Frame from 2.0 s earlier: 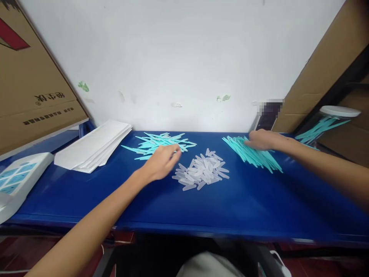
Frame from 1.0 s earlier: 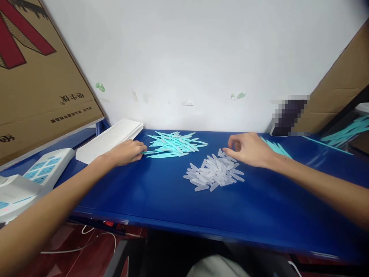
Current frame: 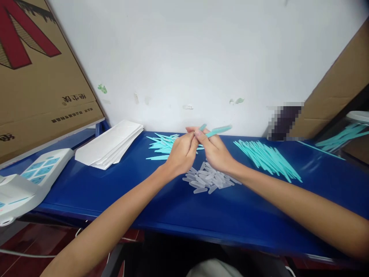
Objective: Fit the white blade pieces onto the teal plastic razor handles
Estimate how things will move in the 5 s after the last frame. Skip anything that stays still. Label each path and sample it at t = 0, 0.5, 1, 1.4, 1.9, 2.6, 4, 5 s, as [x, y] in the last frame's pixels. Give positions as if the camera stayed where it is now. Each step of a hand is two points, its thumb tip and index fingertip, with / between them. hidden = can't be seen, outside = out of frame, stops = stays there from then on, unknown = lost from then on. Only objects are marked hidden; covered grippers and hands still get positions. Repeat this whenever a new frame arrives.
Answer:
bunch of teal razor handles: [211, 133] [231, 135] [245, 137] [230, 144] [214, 144] [223, 138] [211, 153] [213, 161]
pair of teal razor handles: [158, 158] [167, 157] [165, 161] [162, 162] [211, 140] hidden hidden hidden
left hand: [202, 136]/[202, 144] [165, 159]/[166, 157] [162, 165]/[161, 164] [160, 167]/[155, 169] [208, 143]/[207, 155] [197, 129]/[186, 148] [211, 153]/[201, 156] [212, 156]/[201, 162]

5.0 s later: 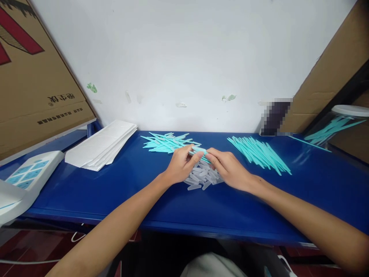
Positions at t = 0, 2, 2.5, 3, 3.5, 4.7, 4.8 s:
bunch of teal razor handles: [205, 158] [259, 138] [260, 145] hidden hidden hidden hidden
left hand: [203, 153]/[194, 159] [200, 153]/[186, 163] [207, 167]/[198, 170] [175, 143]/[172, 148] [169, 148]/[175, 145] [202, 158]/[193, 160] [203, 159]/[195, 161]
right hand: [206, 155]/[209, 165] [256, 142]/[265, 153] [250, 142]/[257, 147] [250, 140]/[254, 147] [224, 153]/[227, 159] [212, 160]/[209, 157] [211, 160]/[209, 159]

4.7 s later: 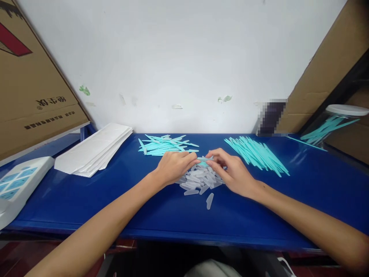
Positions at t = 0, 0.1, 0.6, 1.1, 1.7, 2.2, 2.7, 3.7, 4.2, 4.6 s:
small bunch of teal razor handles: [198, 160] [198, 161] [173, 146] [210, 138] hidden hidden hidden hidden hidden hidden
left hand: [199, 162]/[190, 163] [199, 162]/[191, 164] [174, 148]/[170, 151] [212, 134]/[217, 146] [178, 147]/[180, 144] [178, 153]/[179, 153] [183, 142]/[184, 143] [206, 163]/[201, 163] [203, 160]/[198, 163] [200, 159]/[196, 160]
right hand: [208, 163]/[206, 160] [208, 163]/[206, 162] [210, 164]/[211, 164] [215, 152]/[211, 155] [237, 152]/[242, 158] [229, 155]/[233, 156] [219, 153]/[218, 151] [214, 164]/[210, 160] [216, 161]/[211, 158] [215, 160]/[211, 157]

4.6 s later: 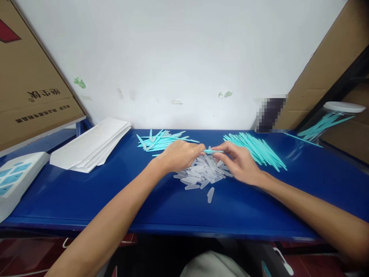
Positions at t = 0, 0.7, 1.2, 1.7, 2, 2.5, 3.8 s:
bunch of teal razor handles: [205, 152] [187, 128] [224, 135] hidden hidden hidden hidden
bunch of teal razor handles: hidden hidden hidden hidden [172, 148] [172, 152] [202, 157]
left hand: [201, 154]/[196, 156] [189, 131]/[193, 140] [198, 143]/[198, 142] [175, 152]/[174, 144] [171, 150]/[171, 147] [170, 154]/[171, 152] [202, 158]/[199, 158]
right hand: [216, 155]/[212, 152] [211, 161]/[202, 159] [227, 146]/[236, 155] [235, 147]/[244, 154] [229, 149]/[234, 156] [223, 151]/[229, 160] [217, 161]/[211, 156]

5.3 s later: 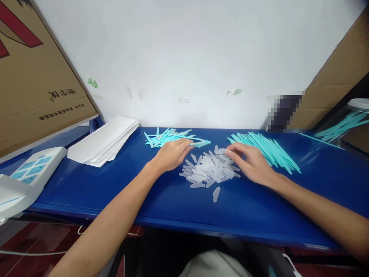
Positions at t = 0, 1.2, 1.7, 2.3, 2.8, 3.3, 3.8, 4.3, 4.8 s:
bunch of teal razor handles: [195, 144] [185, 129] [234, 131] [250, 150] hidden hidden hidden hidden hidden
pair of teal razor handles: hidden hidden hidden hidden [189, 140] [177, 106] [225, 138] [221, 144] [215, 145]
translucent white blade piece: [221, 151] [192, 122] [240, 110] hidden hidden hidden hidden hidden hidden
left hand: [193, 148]/[194, 147] [185, 134]/[186, 138] [235, 127]/[245, 133] [186, 138]/[189, 131] [189, 140]/[190, 140] [178, 106]/[177, 108] [237, 125]/[227, 128] [204, 117]/[196, 123] [204, 124]/[200, 127]
right hand: [226, 153]/[224, 157] [222, 155]/[215, 154] [233, 143]/[236, 152] [248, 149]/[258, 159] [236, 145]/[243, 151] [230, 151]/[238, 158] [229, 150]/[225, 154] [221, 153]/[223, 165] [223, 153]/[216, 155]

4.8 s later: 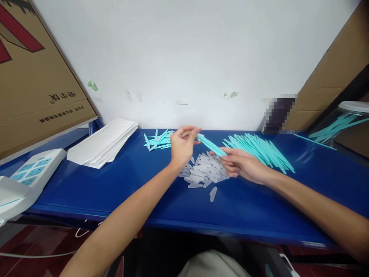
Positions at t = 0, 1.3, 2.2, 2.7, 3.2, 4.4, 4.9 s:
pair of teal razor handles: [212, 146] [213, 155] hidden hidden hidden hidden hidden
teal razor handle: hidden hidden hidden hidden [182, 148] [206, 155] [211, 138]
left hand: [201, 126]/[197, 129] [209, 144]/[198, 153] [181, 127]/[179, 137] [175, 147]/[173, 143] [178, 150]/[174, 152] [203, 155]/[200, 157] [212, 137]/[217, 141]
right hand: [219, 155]/[213, 156] [219, 160]/[216, 158] [215, 195]/[207, 168] [218, 166]/[214, 165] [219, 159]/[220, 164] [217, 158]/[216, 162] [215, 159]/[214, 158]

